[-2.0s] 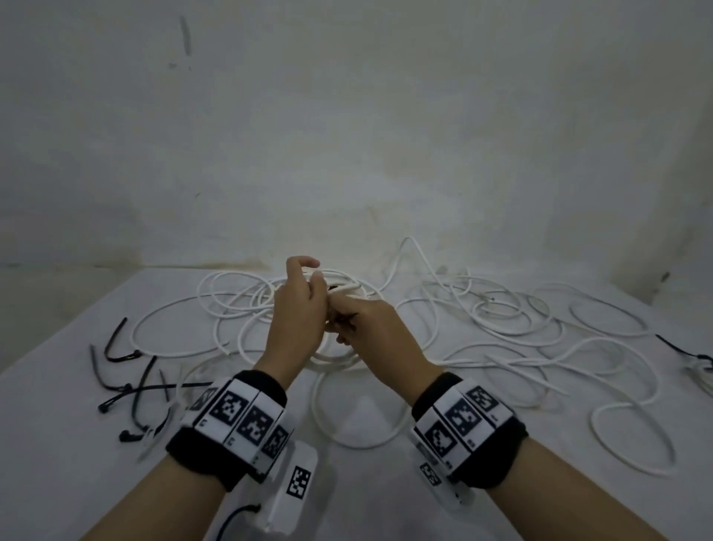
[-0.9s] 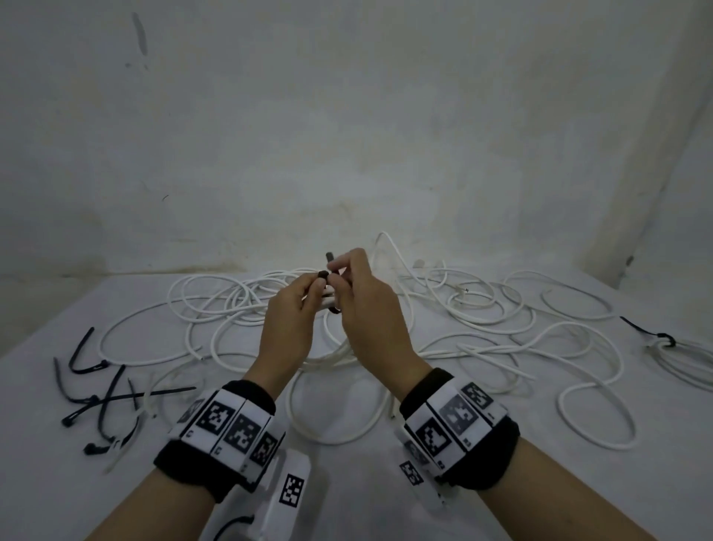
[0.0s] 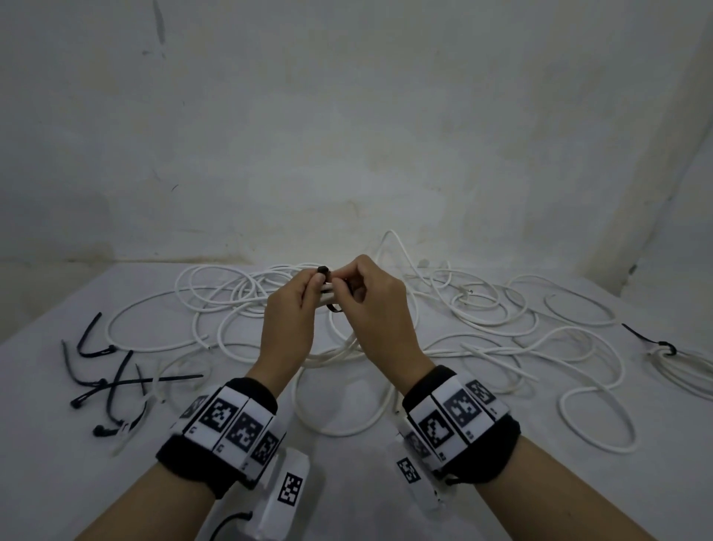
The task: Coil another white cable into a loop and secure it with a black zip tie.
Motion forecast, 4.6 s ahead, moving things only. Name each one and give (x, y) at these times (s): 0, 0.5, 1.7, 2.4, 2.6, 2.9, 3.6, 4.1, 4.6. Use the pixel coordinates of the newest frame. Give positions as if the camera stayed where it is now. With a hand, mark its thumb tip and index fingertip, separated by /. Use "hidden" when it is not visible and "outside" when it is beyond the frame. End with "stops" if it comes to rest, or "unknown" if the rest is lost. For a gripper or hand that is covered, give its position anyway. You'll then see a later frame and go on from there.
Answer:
coiled white cable: (332, 338) (335, 341) (335, 345) (342, 338) (350, 338) (350, 351) (343, 350) (337, 353) (346, 351)
black zip tie: (326, 281) (329, 281) (337, 294) (342, 288) (354, 281) (361, 279) (318, 270) (330, 267) (342, 264)
left hand: (319, 272)/(333, 274) (320, 273)/(336, 276) (324, 279)/(339, 275) (338, 280)/(352, 269) (346, 288)/(354, 297) (375, 315)/(363, 310) (330, 279)/(337, 290) (341, 289)/(329, 262) (353, 299)/(351, 287)
right hand: (336, 277)/(337, 281) (336, 277)/(340, 280) (329, 276)/(332, 277) (334, 262)/(330, 280) (348, 245)/(349, 264) (354, 248)/(366, 266) (339, 288)/(346, 285) (343, 288)/(342, 286) (342, 268)/(337, 282)

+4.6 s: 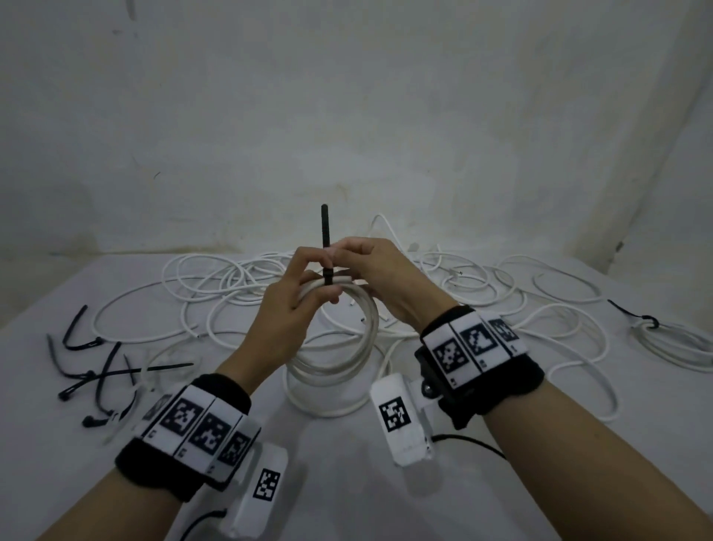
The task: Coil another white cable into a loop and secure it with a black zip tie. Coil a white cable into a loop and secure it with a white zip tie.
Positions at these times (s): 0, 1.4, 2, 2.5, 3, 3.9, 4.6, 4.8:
coiled white cable: (332, 332) (694, 331) (666, 339) (664, 344) (676, 336) stops
black zip tie: (326, 245) (680, 288) (646, 309) stops
long white cable: (566, 338) (560, 333) (548, 329) (549, 329) (587, 323) (500, 287) (484, 294) (476, 295)
left hand: (339, 281)/(335, 268) (640, 364)/(614, 339) (607, 364)/(595, 343) (616, 378)/(597, 347) (584, 316)/(581, 314) (377, 353)/(373, 320) (342, 335)/(346, 329) (345, 301)/(346, 301)
right hand: (327, 250)/(322, 264) outside (711, 341)/(702, 333) (642, 335)/(661, 315) (580, 329)/(589, 338) (520, 289)/(513, 293) (417, 317)/(415, 321) (397, 321)/(396, 317)

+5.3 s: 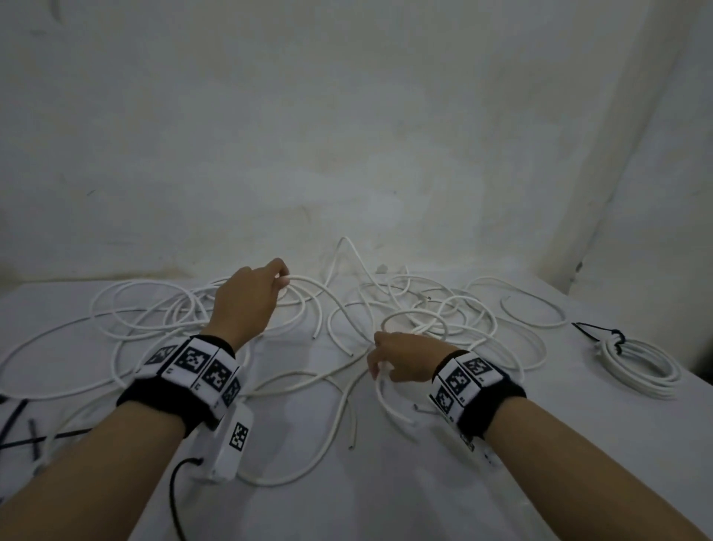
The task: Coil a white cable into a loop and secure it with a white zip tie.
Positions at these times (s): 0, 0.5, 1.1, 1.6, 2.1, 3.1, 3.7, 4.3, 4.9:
long white cable: (412, 329) (415, 237) (339, 282) (332, 438) (314, 391) (390, 331) (374, 341) (328, 288) (356, 292)
left hand: (285, 269)/(281, 279) (374, 308)/(358, 275) (218, 281)/(229, 301) (251, 280)/(206, 230) (213, 250)/(215, 272) (309, 158)/(324, 169) (368, 251)/(360, 278) (253, 273)/(213, 286) (250, 250)/(224, 271)
right hand: (388, 370)/(378, 372) (473, 146)/(472, 142) (547, 165)/(546, 163) (366, 235)/(342, 225) (312, 256)/(319, 278) (402, 310)/(400, 313) (375, 323)/(374, 324) (446, 243)/(470, 286) (395, 235)/(402, 236)

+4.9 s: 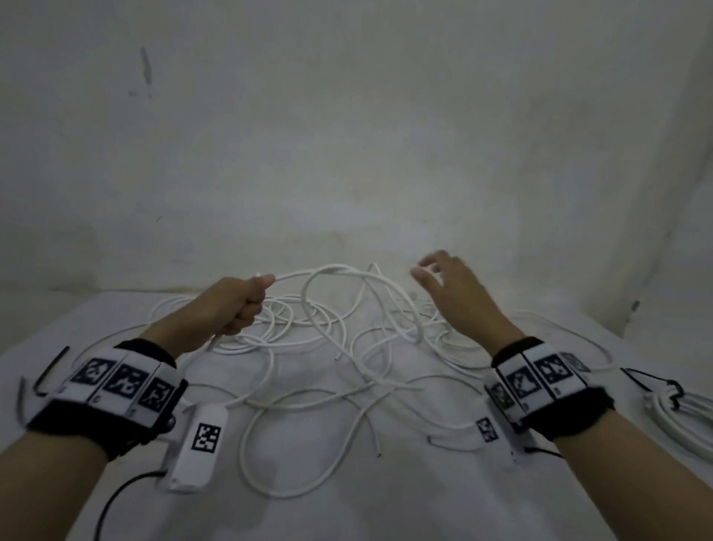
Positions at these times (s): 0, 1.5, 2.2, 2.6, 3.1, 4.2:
long white cable: (368, 318) (369, 341) (343, 297) (332, 288) (327, 259) (303, 292)
left hand: (274, 274)/(249, 292) (306, 291)/(277, 321) (236, 198)/(223, 226) (228, 186)/(218, 222) (232, 213)/(229, 254) (66, 146)/(74, 195)
right hand: (409, 265)/(419, 266) (369, 359)/(323, 312) (357, 328)/(358, 337) (312, 300)/(331, 311) (306, 267)/(303, 303) (397, 328)/(393, 331)

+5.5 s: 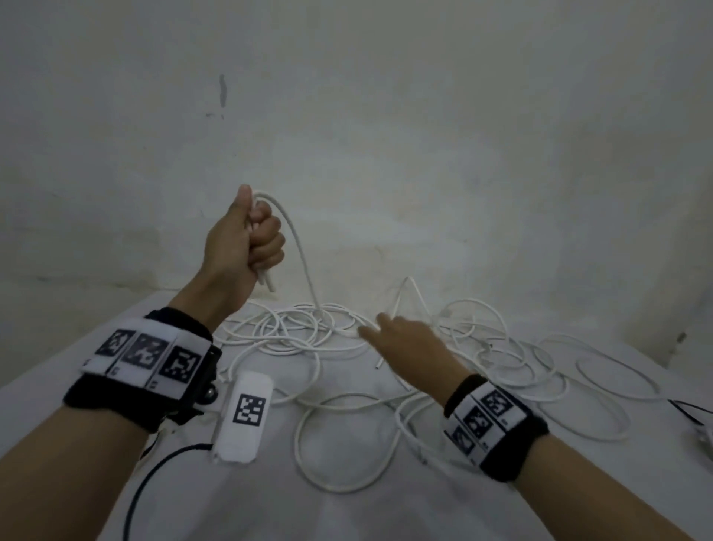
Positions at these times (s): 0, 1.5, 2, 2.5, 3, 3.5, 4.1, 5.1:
long white cable: (334, 323) (373, 313) (328, 251) (324, 271) (387, 342) (400, 291) (342, 273) (360, 336)
left hand: (245, 185)/(258, 221) (367, 296)/(345, 324) (314, 185)/(314, 209) (314, 208)/(331, 243) (418, 318)/(385, 340) (408, 239)/(370, 274) (344, 209)/(363, 242) (381, 289)/(368, 310)
right hand: (390, 341)/(373, 343) (414, 272)/(421, 271) (429, 334)/(420, 305) (371, 347)/(374, 342) (380, 302)/(401, 301) (416, 309)/(415, 317) (406, 366)/(384, 348) (366, 292)/(346, 272)

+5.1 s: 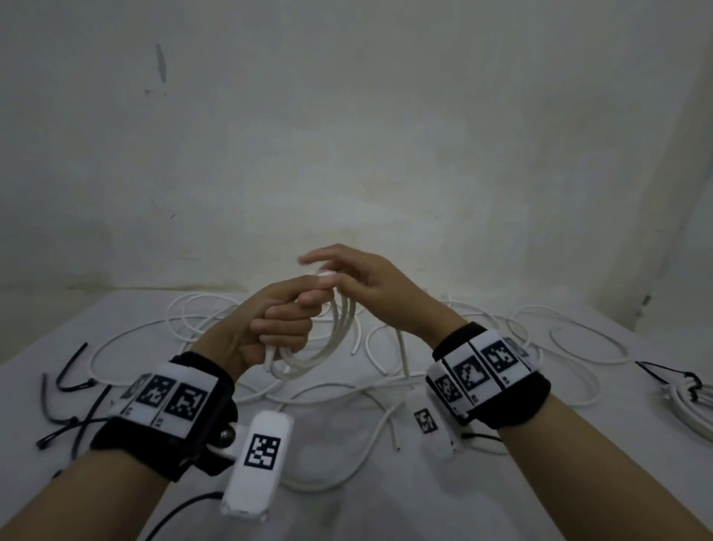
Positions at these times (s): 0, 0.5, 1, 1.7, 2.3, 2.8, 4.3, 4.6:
long white cable: (321, 326) (317, 314) (314, 329) (274, 241) (355, 334) (308, 205) (301, 279) (338, 328)
left hand: (340, 274)/(325, 298) (288, 251)/(305, 288) (313, 259)/(303, 299) (267, 206)/(285, 223) (352, 306)/(340, 350) (258, 150)/(263, 193) (308, 243)/(327, 264) (329, 257)/(341, 331)
right hand: (326, 278)/(303, 258) (324, 273)/(313, 259) (322, 292)/(315, 274) (370, 332)/(339, 328) (347, 261)/(356, 278) (347, 306)/(356, 307) (297, 333)/(305, 329) (327, 284)/(338, 282)

